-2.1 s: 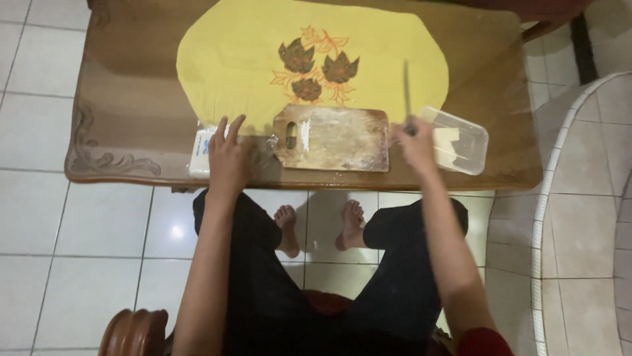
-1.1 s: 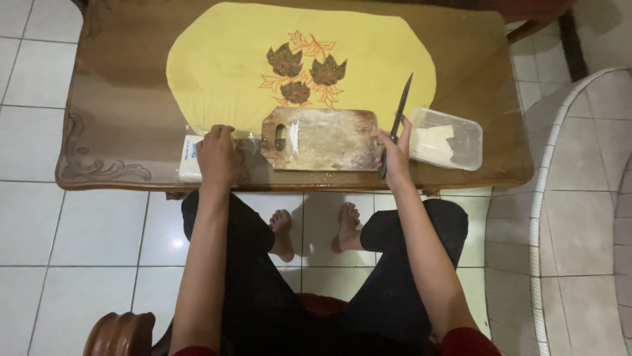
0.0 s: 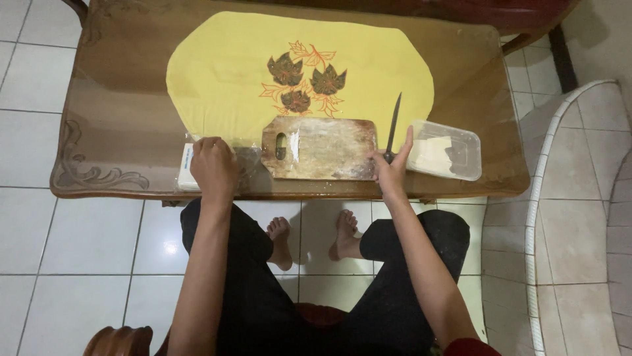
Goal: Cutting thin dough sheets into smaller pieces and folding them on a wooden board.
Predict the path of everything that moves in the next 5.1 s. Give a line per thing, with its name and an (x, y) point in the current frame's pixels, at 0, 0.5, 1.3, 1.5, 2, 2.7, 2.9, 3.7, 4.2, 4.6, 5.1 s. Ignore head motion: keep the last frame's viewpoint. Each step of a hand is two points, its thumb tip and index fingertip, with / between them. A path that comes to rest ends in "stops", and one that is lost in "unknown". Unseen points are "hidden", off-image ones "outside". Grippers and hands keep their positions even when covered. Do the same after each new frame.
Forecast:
stack of square dough sheets: hidden hidden hidden hidden (234, 157) (237, 160) (238, 161) (236, 155) (225, 157) (222, 150) (208, 163)
left hand: (226, 157)/(225, 153) (224, 155)/(225, 153) (230, 157)/(228, 154) (234, 162)/(231, 158) (241, 162)/(237, 162) (243, 168)/(232, 159) (246, 172)/(234, 156) (241, 164)/(236, 163) (217, 155)/(211, 152) (201, 146)/(204, 152) (222, 160)/(219, 159)
right hand: (372, 150)/(413, 124) (371, 153)/(398, 132) (374, 152)/(393, 136) (374, 151)/(393, 136) (373, 152)/(394, 135) (372, 153)/(390, 136) stops

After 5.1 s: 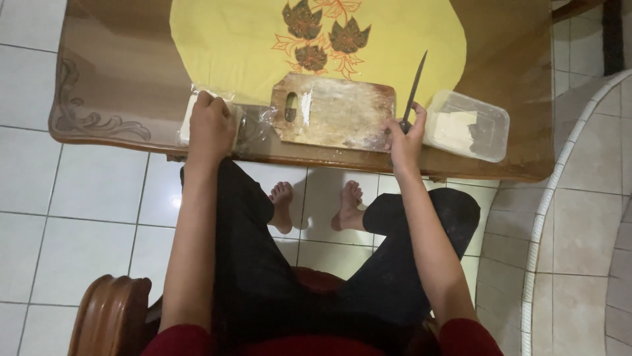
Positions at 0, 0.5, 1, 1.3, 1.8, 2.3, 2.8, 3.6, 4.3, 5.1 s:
black-handled kitchen knife: (408, 110) (403, 113) (263, 156) (258, 155) (254, 155) (257, 156) (258, 155) (258, 152) (268, 150) (383, 88)
thin square dough sheet: hidden (222, 114) (224, 111) (223, 113) (218, 112) (211, 112) (181, 110) (147, 106) (166, 92) (329, 100)
left hand: (226, 118)/(224, 116) (223, 102)/(217, 108) (220, 102)/(216, 106) (214, 102)/(212, 107) (207, 101)/(210, 107) (192, 99)/(196, 104) (154, 105)/(158, 106) (118, 109)/(122, 116) (128, 106)/(142, 85) (314, 95)/(322, 81)
right hand: (389, 123)/(409, 105) (384, 125)/(406, 105) (264, 159)/(262, 134) (257, 158)/(257, 136) (252, 158)/(254, 133) (256, 160)/(258, 135) (256, 160)/(258, 135) (255, 161)/(258, 135) (265, 156)/(264, 125) (364, 97)/(389, 67)

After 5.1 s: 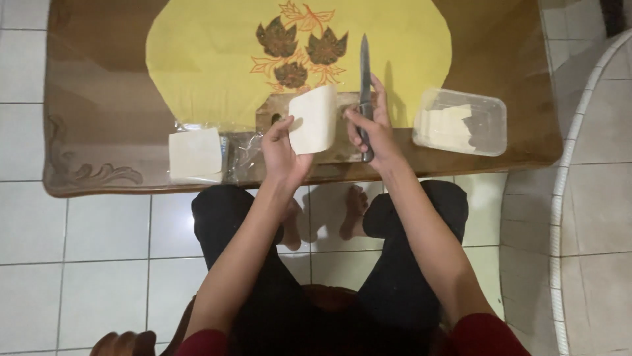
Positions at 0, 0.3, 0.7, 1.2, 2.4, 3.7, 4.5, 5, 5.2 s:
black-handled kitchen knife: (365, 100) (365, 101) (361, 100) (381, 93) (335, 128) (329, 127) (328, 134) (336, 123) (339, 125)
thin square dough sheet: (312, 120) (322, 124) (319, 125) (329, 120) (323, 110) (314, 119) (308, 128) (313, 131) (314, 129)
left hand: (296, 118)/(302, 101) (307, 117)/(315, 97) (303, 119)/(313, 101) (318, 122)/(330, 106) (326, 137)/(330, 118) (320, 138)/(322, 124) (313, 128)/(320, 118) (316, 129)/(322, 128) (323, 112)/(329, 115)
right hand: (347, 112)/(369, 77) (354, 113)/(365, 81) (342, 124)/(364, 74) (356, 121)/(383, 79) (343, 136)/(353, 95) (332, 132)/(353, 93) (330, 136)/(349, 103) (341, 122)/(363, 90) (345, 120)/(364, 89)

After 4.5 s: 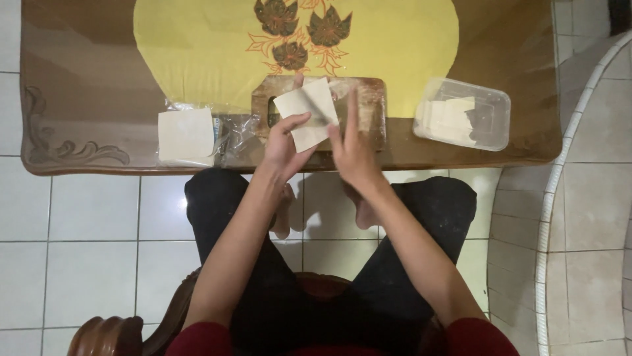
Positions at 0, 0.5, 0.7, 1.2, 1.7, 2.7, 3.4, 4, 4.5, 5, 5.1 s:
black-handled kitchen knife: (327, 121) (335, 109) (339, 112) (336, 118) hidden hidden hidden hidden hidden hidden hidden
thin square dough sheet: (306, 114) (311, 116) (313, 115) (313, 116) (307, 110) (309, 112) (303, 103) (310, 98) (302, 97) (310, 102) (313, 101)
left hand: (311, 113)/(319, 103) (315, 115)/(321, 114) (324, 97)/(329, 100) (327, 77)/(322, 91) (310, 96)/(312, 90) (315, 104)/(325, 93) (312, 98)/(322, 87) (312, 101)/(318, 86) (307, 97)/(312, 86) (318, 95)/(328, 82) (312, 108)/(320, 99)
right hand: (329, 123)/(351, 89) (342, 109)/(366, 76) (345, 107)/(367, 74) (336, 120)/(357, 86) (349, 115)/(371, 85) (349, 135)/(377, 94) (341, 137)/(358, 99) (351, 123)/(376, 91) (337, 129)/(359, 94) (354, 118)/(379, 92) (342, 126)/(366, 100)

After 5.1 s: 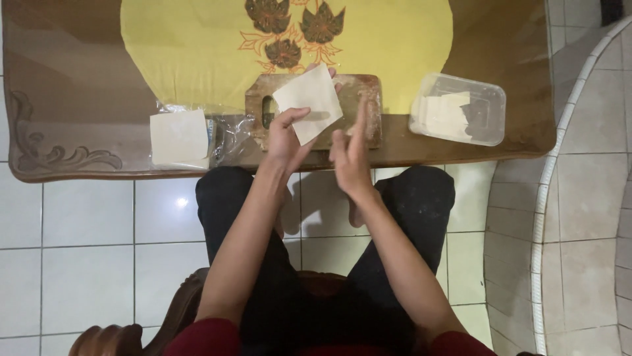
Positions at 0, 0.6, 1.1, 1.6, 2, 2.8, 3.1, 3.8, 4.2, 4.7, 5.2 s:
black-handled kitchen knife: hidden (317, 129) (340, 130) (371, 126) (401, 87) (358, 139) (335, 140) (325, 143) (342, 115) (344, 122) (335, 124)
thin square dough sheet: (308, 103) (307, 112) (309, 116) (319, 126) (379, 81) (318, 121) (314, 124) (312, 124) (312, 112) (310, 114) (300, 105)
left hand: (307, 110)/(316, 101) (310, 115)/(318, 106) (318, 97)/(324, 85) (324, 125)/(327, 114) (324, 113)/(327, 102) (320, 114)/(327, 88) (314, 123)/(329, 88) (314, 130)/(329, 106) (312, 127)/(321, 106) (307, 128)/(320, 89) (297, 125)/(302, 110)
right hand: (338, 128)/(362, 101) (325, 133)/(352, 94) (344, 137)/(366, 105) (344, 128)/(354, 123) (364, 102)/(413, 58) (366, 136)/(371, 103) (335, 145)/(353, 108) (328, 149)/(346, 102) (345, 121)/(370, 86) (344, 127)/(372, 91) (325, 131)/(351, 95)

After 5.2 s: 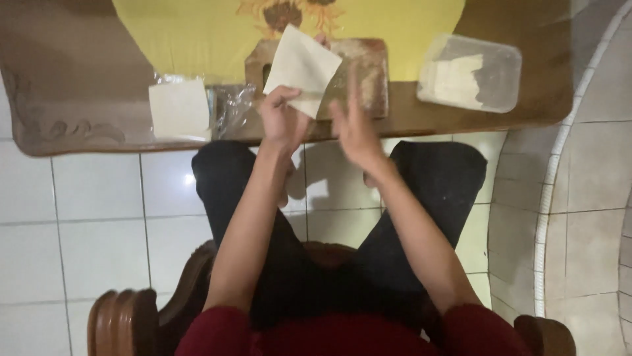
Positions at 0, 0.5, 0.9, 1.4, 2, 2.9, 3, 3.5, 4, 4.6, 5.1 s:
black-handled kitchen knife: (339, 91) (329, 93) (337, 88) (346, 82) (361, 88) (376, 76) (381, 74) (357, 101) (337, 111) (331, 101) (342, 105)
thin square dough sheet: (302, 71) (307, 71) (313, 76) (317, 82) (325, 86) (325, 89) (328, 89) (314, 101) (326, 90) (318, 90) (320, 90)
left hand: (299, 93)/(305, 77) (308, 79)/(320, 45) (312, 87)/(324, 61) (317, 95)/(325, 71) (328, 96)/(334, 70) (325, 84)/(334, 59) (325, 76)/(338, 55) (255, 68)/(296, 45) (320, 98)/(333, 78) (317, 89)/(335, 67) (314, 85)/(329, 67)
right hand: (329, 98)/(356, 59) (328, 98)/(351, 54) (355, 84)/(377, 45) (348, 86)/(373, 48) (353, 87)/(378, 48) (358, 86)/(408, 42) (357, 93)/(399, 46) (320, 127)/(355, 88) (328, 108)/(351, 56) (332, 102)/(344, 59) (340, 94)/(354, 51)

